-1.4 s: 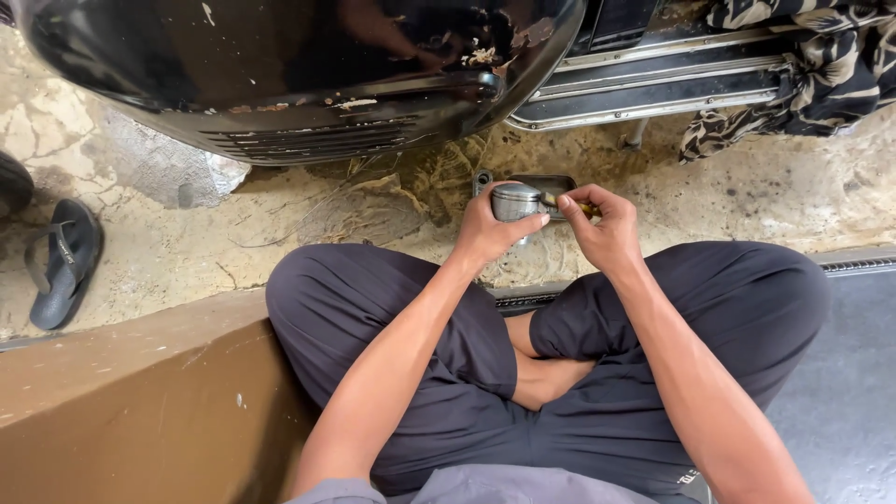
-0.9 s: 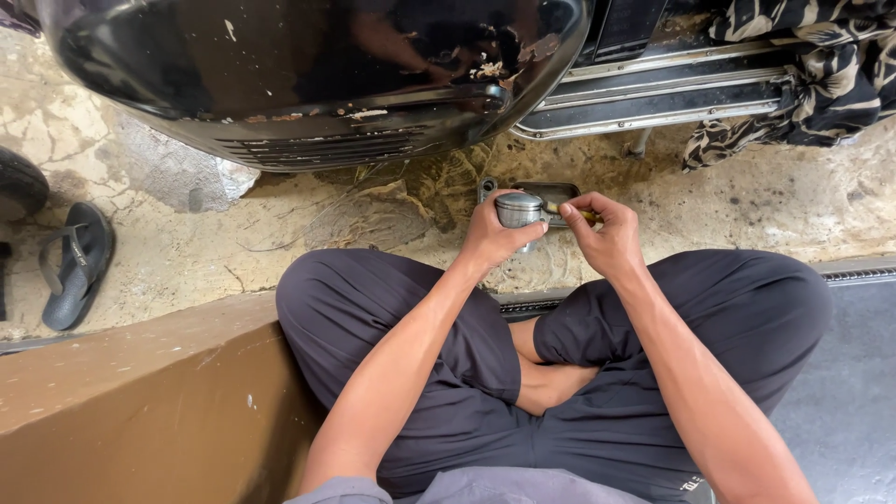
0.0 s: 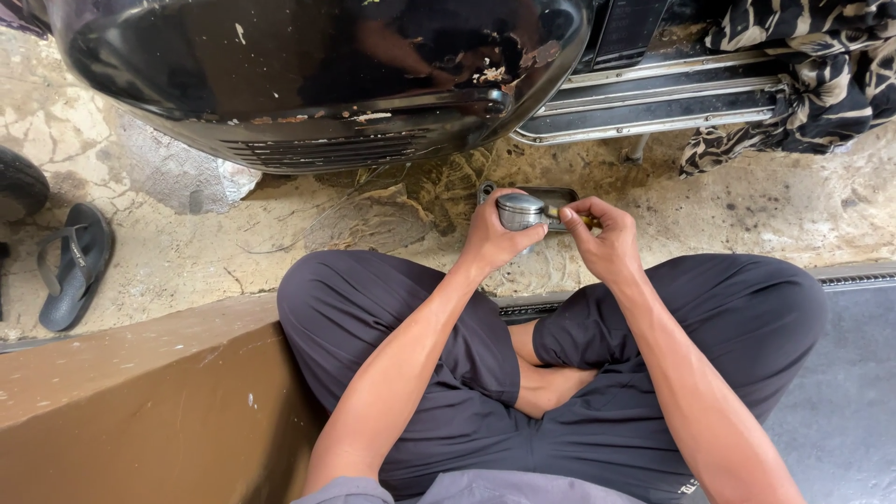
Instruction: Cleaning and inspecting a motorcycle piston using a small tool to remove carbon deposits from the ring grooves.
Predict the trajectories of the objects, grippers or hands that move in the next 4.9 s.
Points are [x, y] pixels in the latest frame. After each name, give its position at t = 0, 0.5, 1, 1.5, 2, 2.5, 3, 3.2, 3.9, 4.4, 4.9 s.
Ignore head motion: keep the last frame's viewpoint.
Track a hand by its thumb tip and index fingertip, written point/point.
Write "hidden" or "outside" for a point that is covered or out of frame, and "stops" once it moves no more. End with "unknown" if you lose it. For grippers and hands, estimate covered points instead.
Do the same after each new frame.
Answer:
silver metal piston: [521, 213] [520, 212] [521, 215] [520, 214] [526, 232] [508, 246] [512, 253] [511, 252] [538, 245] stops
small yellow-handled brush: [582, 218] [584, 221] [585, 224] [585, 221] [593, 213] [596, 211] [594, 207] [593, 207] [605, 233] [602, 229] [601, 223]
left hand: [550, 229]/[526, 196] [551, 230]/[526, 197] [552, 232]/[526, 197] [551, 232]/[527, 198] [548, 240]/[549, 203] [492, 228]/[546, 212] [496, 248]/[552, 225] [498, 252]/[554, 226] [547, 266]/[571, 217] [569, 284]/[566, 216] [572, 278]/[555, 216]
right hand: [562, 211]/[562, 214] [563, 215]/[562, 216] [563, 216]/[563, 219] [562, 215]/[563, 217] [577, 200]/[574, 208] [585, 196]/[575, 208] [583, 195]/[572, 204] [583, 195]/[572, 204] [594, 218]/[604, 252] [586, 214]/[603, 249] [582, 211]/[604, 245]

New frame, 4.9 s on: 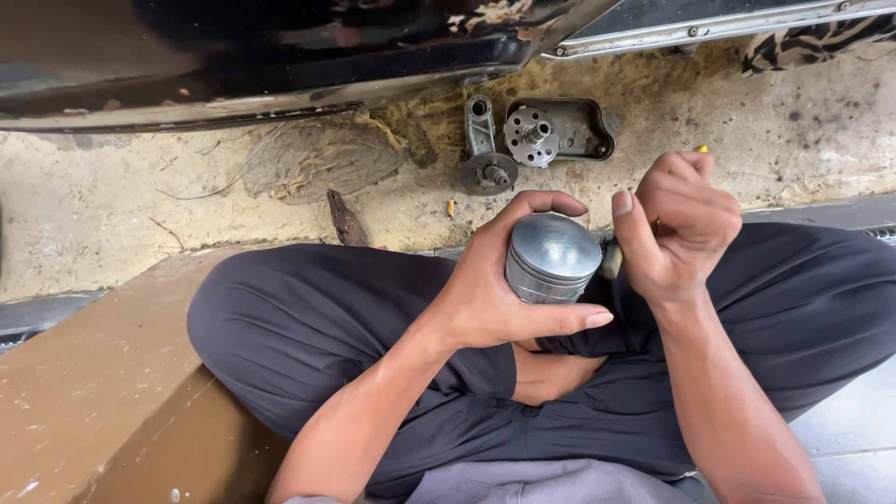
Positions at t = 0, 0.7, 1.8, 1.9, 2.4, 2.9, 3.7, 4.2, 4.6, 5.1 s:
silver metal piston: [552, 260] [555, 258] [553, 254] [551, 250] [593, 377] [570, 469] [552, 237] [538, 214] [543, 213] [536, 215]
small yellow-handled brush: [647, 220] [647, 221] [646, 235] [644, 237] [632, 187] [627, 170] [635, 195] [606, 206] [619, 182] [597, 212]
left hand: [594, 322]/[579, 212] [601, 318]/[572, 204] [604, 311]/[559, 197] [604, 306]/[555, 194] [596, 467]/[665, 305] outside/[681, 413] [580, 281]/[578, 200] [543, 244]/[557, 182] [540, 243]/[552, 182] [532, 243]/[547, 186]
right hand: [621, 198]/[645, 252] [621, 193]/[643, 242] [623, 204]/[643, 256] [620, 204]/[641, 255] [606, 153]/[612, 200] [608, 143]/[604, 182] [599, 161]/[611, 206] [566, 175]/[591, 214] [571, 164]/[594, 205] [559, 189]/[584, 229]

